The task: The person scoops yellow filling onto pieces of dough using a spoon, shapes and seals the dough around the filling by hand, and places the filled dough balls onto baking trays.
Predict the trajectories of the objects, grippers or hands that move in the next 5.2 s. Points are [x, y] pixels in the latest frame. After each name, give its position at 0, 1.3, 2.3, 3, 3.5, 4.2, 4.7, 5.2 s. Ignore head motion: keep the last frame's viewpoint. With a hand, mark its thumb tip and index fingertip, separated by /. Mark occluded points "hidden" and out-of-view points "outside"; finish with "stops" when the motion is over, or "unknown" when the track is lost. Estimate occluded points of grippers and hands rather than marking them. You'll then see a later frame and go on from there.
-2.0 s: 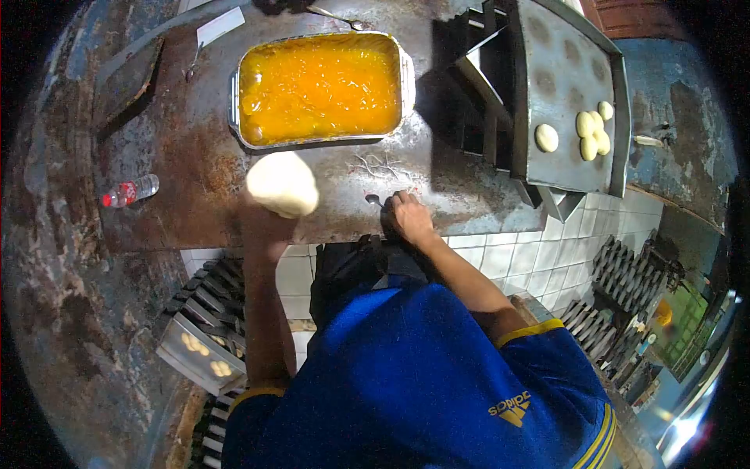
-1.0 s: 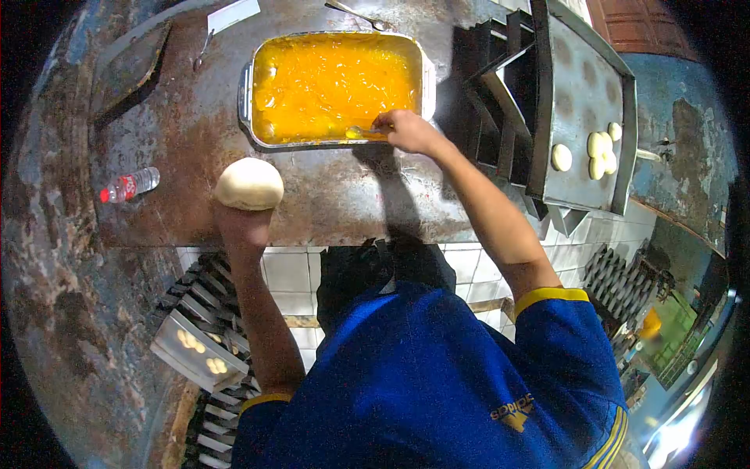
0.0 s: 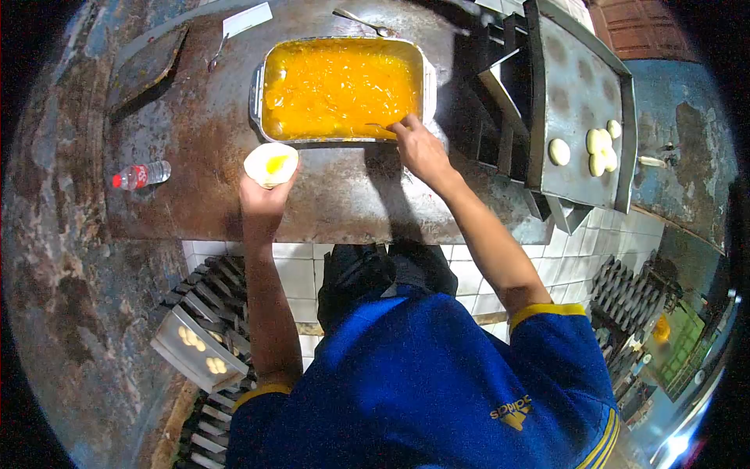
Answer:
metal spoon: [379, 125] [336, 159] hidden [401, 201] stops
pale dough piece: [271, 164] [316, 158] [373, 202] [381, 198] [419, 173] [575, 196] [587, 140] [578, 124]
left hand: [296, 166]/[289, 156] [339, 171]/[324, 152] [399, 248]/[399, 206] [387, 218]/[405, 185] [431, 181]/[429, 157] [646, 239]/[656, 194] [616, 157]/[617, 124] [567, 142]/[571, 93]
right hand: [405, 141]/[394, 127] [378, 181]/[356, 159] [391, 240]/[389, 208] [412, 239]/[406, 205] [450, 235]/[451, 183] [620, 236]/[613, 210] [626, 174]/[629, 144] [559, 112]/[566, 78]

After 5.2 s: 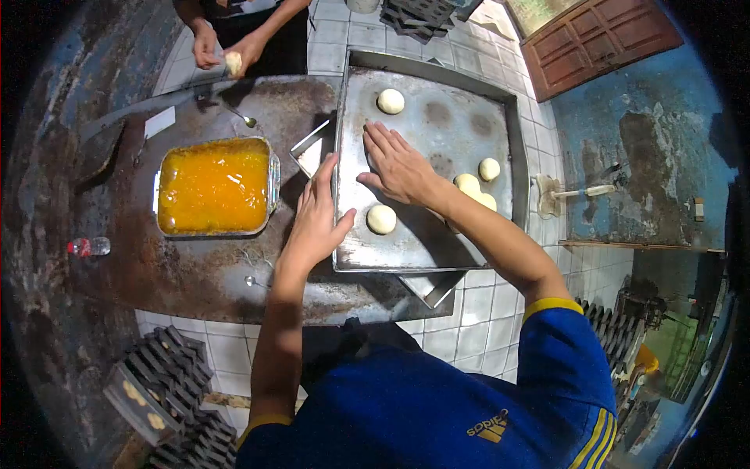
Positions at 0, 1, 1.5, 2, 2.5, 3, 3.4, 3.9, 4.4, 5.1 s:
metal spoon: [259, 284] [259, 284] [259, 284] [259, 284] [255, 287] [198, 211] [206, 223] [158, 245] [202, 265] [270, 301]
pale dough piece: [378, 183] [384, 158] stops
pale dough piece: [456, 219] [446, 225] [263, 247] [174, 275] [173, 274] [147, 279] [142, 278] [150, 265] [154, 254] [172, 280]
left hand: [352, 210]/[332, 154] [346, 205]/[338, 169] [225, 221]/[255, 238] [136, 243]/[148, 234] [176, 284]/[163, 261] [149, 282]/[138, 269] [145, 284]/[136, 270] [153, 268]/[147, 255] [157, 261]/[148, 248] [175, 303]/[181, 276]
right hand: [363, 176]/[371, 133] [451, 231]/[458, 224] [240, 268]/[252, 264] [131, 256]/[143, 265] [267, 291]/[270, 284] [207, 218]/[203, 210] [213, 225]/[211, 219] [158, 245]/[157, 241] [201, 279]/[196, 269] [154, 303]/[154, 271]

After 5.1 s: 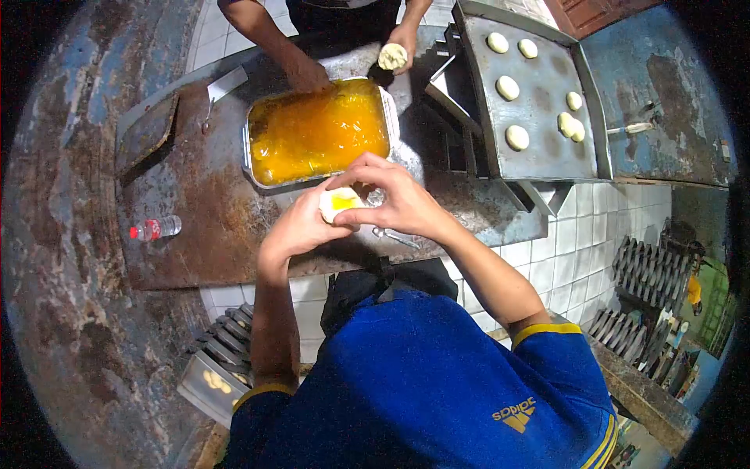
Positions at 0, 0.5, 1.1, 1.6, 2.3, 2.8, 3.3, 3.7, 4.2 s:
pale dough piece: [341, 205] [334, 195] [332, 189] [333, 187] [327, 177] [329, 183] [359, 174] [478, 177] [580, 170]
left hand: [353, 229]/[354, 198] [351, 216]/[344, 182] [308, 189]/[335, 169] [321, 178]/[333, 163] [306, 175]/[320, 151] [324, 176]/[326, 159] [371, 183]/[364, 156] [493, 179]/[484, 150] [635, 188]/[631, 158]
right hand: [344, 225]/[337, 189] [345, 195]/[342, 178] [344, 188]/[334, 171] [332, 214]/[317, 161] [324, 201]/[320, 163] [333, 198]/[327, 167] [398, 204]/[382, 167] [516, 203]/[513, 165] [595, 182]/[597, 156]

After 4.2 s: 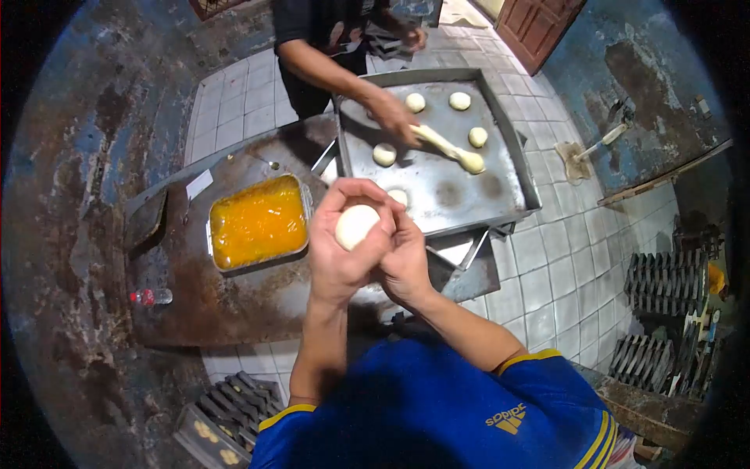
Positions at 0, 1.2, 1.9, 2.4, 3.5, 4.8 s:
metal spoon: [326, 309] [326, 309] [326, 309] [326, 309] [326, 309] [258, 250]
pale dough piece: [357, 227] [454, 184] [442, 196] [448, 189] stops
pale dough piece: [473, 163] [473, 163] [473, 163] [466, 155] [208, 256] [207, 310]
left hand: [389, 226]/[378, 193] [454, 210]/[440, 167] [420, 201]/[409, 184] [421, 204]/[415, 192] [184, 235]/[200, 229] [215, 316]/[204, 306]
right hand: [361, 235]/[372, 205] [458, 189]/[452, 171] [440, 197]/[430, 174] [474, 165]/[475, 155] [195, 221]/[201, 238] [260, 248]/[258, 246]

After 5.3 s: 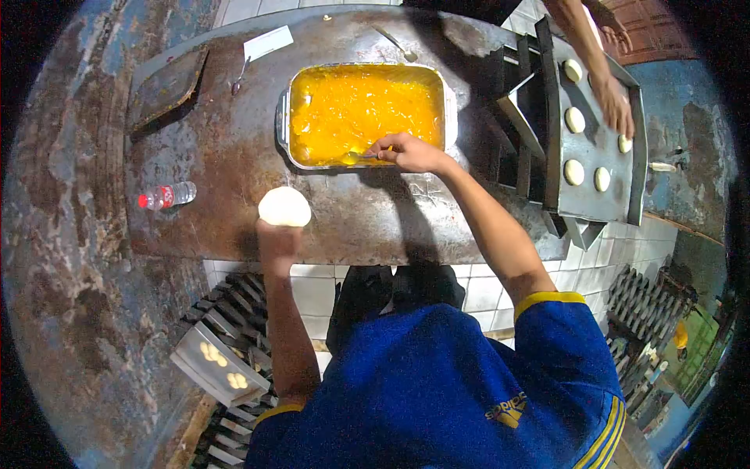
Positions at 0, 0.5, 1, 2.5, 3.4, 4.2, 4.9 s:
metal spoon: [364, 155] [347, 184] [422, 232] stops
pale dough piece: [285, 208] [322, 184] [376, 213] [494, 230] [681, 252] [646, 201] [653, 201]
left hand: [296, 223]/[283, 208] [345, 190]/[335, 177] [398, 236]/[390, 212] [479, 219]/[487, 216] [687, 264]/[702, 231] [644, 218]/[654, 181] [606, 233]/[608, 224]
right hand: [380, 157]/[372, 154] [390, 212]/[364, 195] [414, 249]/[426, 202] [495, 259]/[509, 210] [678, 256]/[673, 231] [645, 206]/[647, 192] [660, 196]/[652, 185]

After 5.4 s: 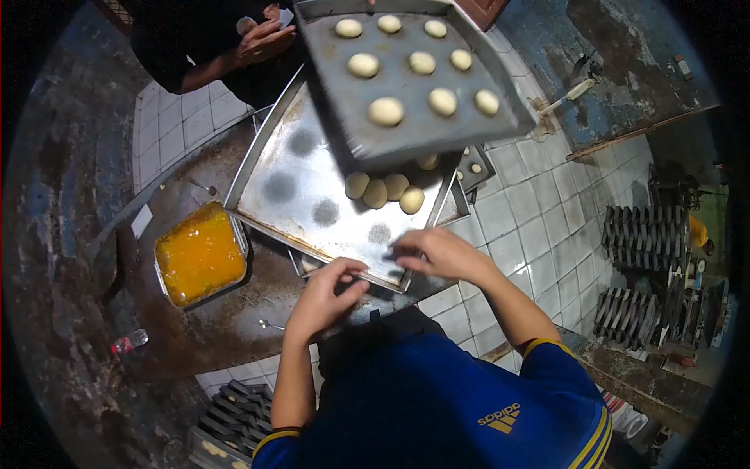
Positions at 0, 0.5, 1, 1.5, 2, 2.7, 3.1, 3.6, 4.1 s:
metal spoon: [274, 326] [274, 326] [274, 326] hidden hidden [204, 286] [210, 284] [163, 323] [275, 314]
pale dough piece: [411, 199] [405, 196] [323, 244] [164, 320] [157, 346] [166, 341] [159, 344] [153, 329] [165, 334]
left hand: [365, 286]/[361, 270] [402, 211]/[406, 183] [304, 222]/[323, 234] [139, 302]/[166, 286] [187, 343]/[172, 320] [174, 343]/[170, 334] [171, 344]/[166, 335] [169, 326]/[160, 319] [180, 333]/[178, 325]
right hand: [404, 268]/[398, 250] [408, 208]/[420, 191] [325, 259]/[328, 235] [163, 298]/[172, 299] [142, 326]/[155, 319] [209, 291]/[207, 285] [210, 285]/[214, 282] [171, 326]/[160, 323] [271, 327]/[266, 322]

